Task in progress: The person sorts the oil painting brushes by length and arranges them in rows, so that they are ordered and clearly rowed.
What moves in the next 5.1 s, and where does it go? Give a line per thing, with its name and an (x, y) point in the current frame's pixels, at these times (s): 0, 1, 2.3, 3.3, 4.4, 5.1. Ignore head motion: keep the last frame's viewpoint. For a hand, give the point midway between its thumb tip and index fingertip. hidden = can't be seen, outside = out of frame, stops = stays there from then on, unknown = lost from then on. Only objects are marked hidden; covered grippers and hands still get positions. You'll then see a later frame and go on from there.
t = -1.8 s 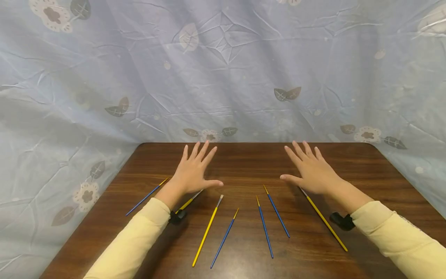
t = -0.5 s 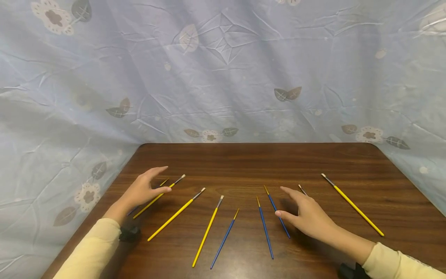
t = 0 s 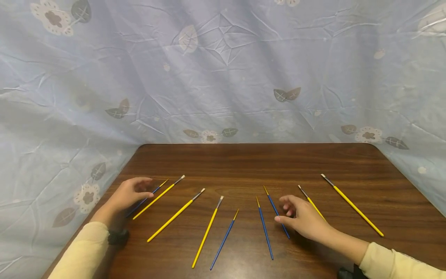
short blue paintbrush: (147, 198) (147, 198) (146, 196) (155, 184) (212, 171) (230, 167)
short blue paintbrush: (277, 212) (277, 213) (276, 211) (278, 200) (273, 176) (268, 170)
left hand: (153, 187) (152, 194) (150, 193) (158, 180) (214, 166) (230, 163)
right hand: (276, 209) (275, 217) (280, 215) (279, 204) (273, 179) (267, 173)

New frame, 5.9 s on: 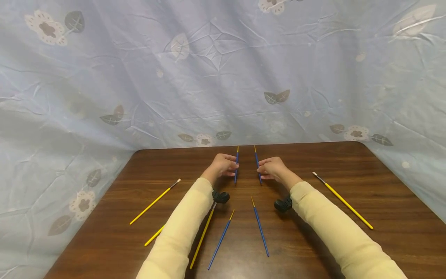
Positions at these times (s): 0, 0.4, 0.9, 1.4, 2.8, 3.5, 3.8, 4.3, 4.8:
left hand: (237, 162) (238, 161) (242, 161) (242, 162) (242, 162) (243, 161) (245, 159) (246, 163) (236, 179)
right hand: (257, 167) (257, 165) (257, 164) (257, 165) (256, 165) (257, 163) (257, 163) (256, 165) (255, 177)

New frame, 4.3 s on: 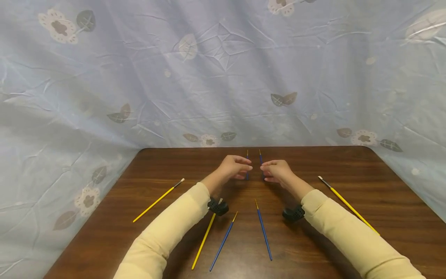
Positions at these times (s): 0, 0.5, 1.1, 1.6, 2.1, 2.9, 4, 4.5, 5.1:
left hand: (250, 165) (240, 181) (237, 205) (233, 219) (232, 226) stops
right hand: (261, 167) (260, 179) (262, 193) (260, 209) (258, 217) (257, 220) (259, 221) stops

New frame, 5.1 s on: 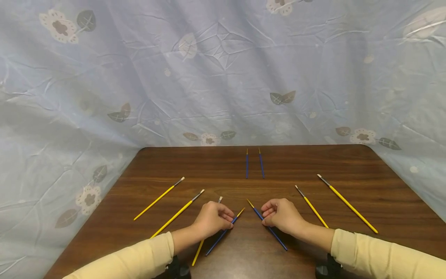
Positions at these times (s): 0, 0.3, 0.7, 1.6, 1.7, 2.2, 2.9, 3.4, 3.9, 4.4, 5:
short blue paintbrush: (226, 232) (227, 226) (228, 220) (229, 190) (229, 187) (230, 176) (229, 166) stops
short blue paintbrush: (267, 225) (269, 223) (271, 214) (274, 185) (274, 184) (276, 175) (275, 167) stops
left hand: (232, 221) (233, 214) (234, 207) (230, 178) (229, 176) (230, 167) (229, 161) stops
right hand: (261, 217) (263, 213) (264, 206) (270, 177) (271, 176) (273, 167) (274, 160) stops

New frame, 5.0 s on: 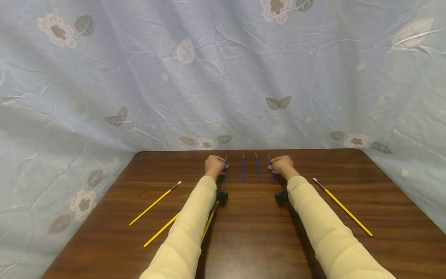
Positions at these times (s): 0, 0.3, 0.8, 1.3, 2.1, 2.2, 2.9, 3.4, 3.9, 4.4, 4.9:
left hand: (226, 164) (226, 164) (227, 164) (227, 164) (227, 165) (227, 165) (227, 166) (223, 175) (216, 190) (210, 207) (208, 218)
right hand: (269, 165) (268, 165) (269, 164) (269, 164) (269, 163) (269, 163) (271, 161) (274, 165) (283, 174) (295, 187) (301, 201)

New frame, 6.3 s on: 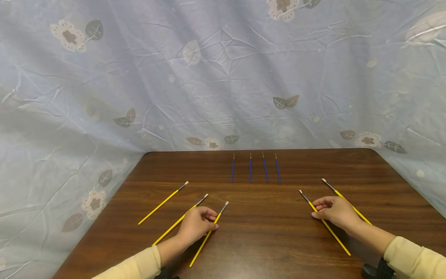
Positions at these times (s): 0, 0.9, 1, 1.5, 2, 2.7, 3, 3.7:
long yellow paintbrush: (209, 234) (207, 232) (207, 231) (216, 227) (227, 225) (242, 223) (246, 223) (249, 223)
long yellow paintbrush: (325, 222) (326, 221) (325, 220) (322, 219) (308, 219) (285, 219) (278, 221) (277, 221)
left hand: (217, 221) (214, 220) (215, 220) (223, 214) (233, 210) (245, 208) (248, 208) (251, 209)
right hand: (311, 210) (313, 208) (313, 208) (310, 206) (297, 203) (278, 205) (272, 206) (271, 208)

